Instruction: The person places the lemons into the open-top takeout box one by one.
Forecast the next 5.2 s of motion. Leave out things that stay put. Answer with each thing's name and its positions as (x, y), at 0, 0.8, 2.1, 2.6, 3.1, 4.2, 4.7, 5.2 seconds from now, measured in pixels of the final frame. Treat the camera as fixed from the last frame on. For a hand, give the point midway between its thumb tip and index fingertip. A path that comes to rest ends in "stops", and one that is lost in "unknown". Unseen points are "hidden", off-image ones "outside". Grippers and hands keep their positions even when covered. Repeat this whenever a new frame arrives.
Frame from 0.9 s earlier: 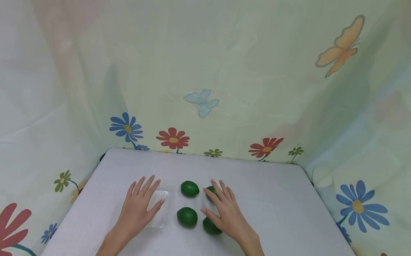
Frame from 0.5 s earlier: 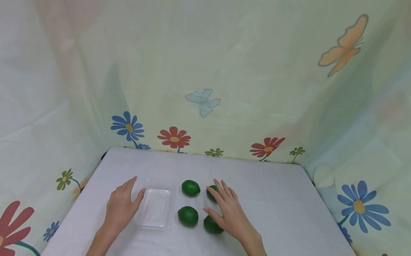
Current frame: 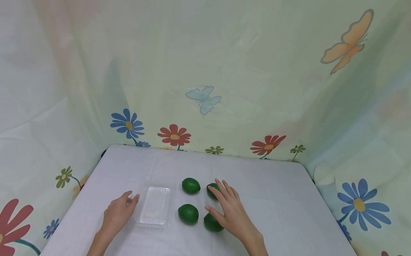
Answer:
green lemon: (214, 222) (214, 222) (214, 222) (211, 222) (213, 224) (166, 206) (157, 210) (154, 214)
left hand: (144, 194) (149, 201) stops
right hand: (217, 198) (216, 201) (211, 219) (212, 222) (215, 224) (166, 209) (158, 213) (156, 216)

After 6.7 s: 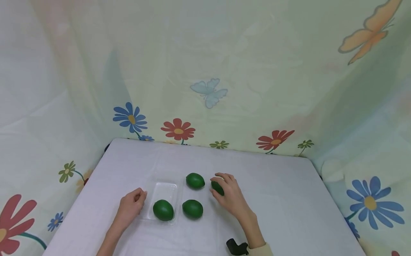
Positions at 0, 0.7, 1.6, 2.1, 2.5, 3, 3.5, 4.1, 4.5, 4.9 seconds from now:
green lemon: (219, 186) (218, 185) (217, 187) (211, 205) (192, 211) (175, 193) (165, 191) (165, 195) stops
right hand: (220, 186) (218, 183) (218, 186) (210, 203) (191, 212) (174, 196) (164, 193) (166, 196) (173, 196) (194, 194)

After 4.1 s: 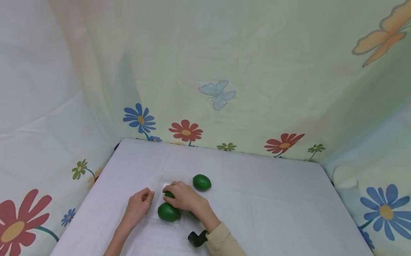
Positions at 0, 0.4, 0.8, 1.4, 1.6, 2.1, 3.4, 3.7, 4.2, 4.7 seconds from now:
green lemon: (202, 183) (202, 183) (202, 183) (202, 183) (199, 182) (198, 182) (198, 189) (186, 181) (178, 176) (177, 178)
right hand: (172, 196) (180, 197) (200, 195) (203, 183) (201, 183) (200, 182) (198, 189) (186, 183) (179, 178) (177, 181)

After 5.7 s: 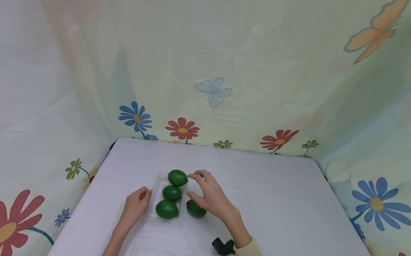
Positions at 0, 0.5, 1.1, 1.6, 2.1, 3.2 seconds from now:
green lemon: (196, 208) (196, 208) (196, 208) (193, 208) (197, 211) (173, 197)
right hand: (196, 185) (204, 206) (194, 209) (195, 207) (199, 211) (173, 198)

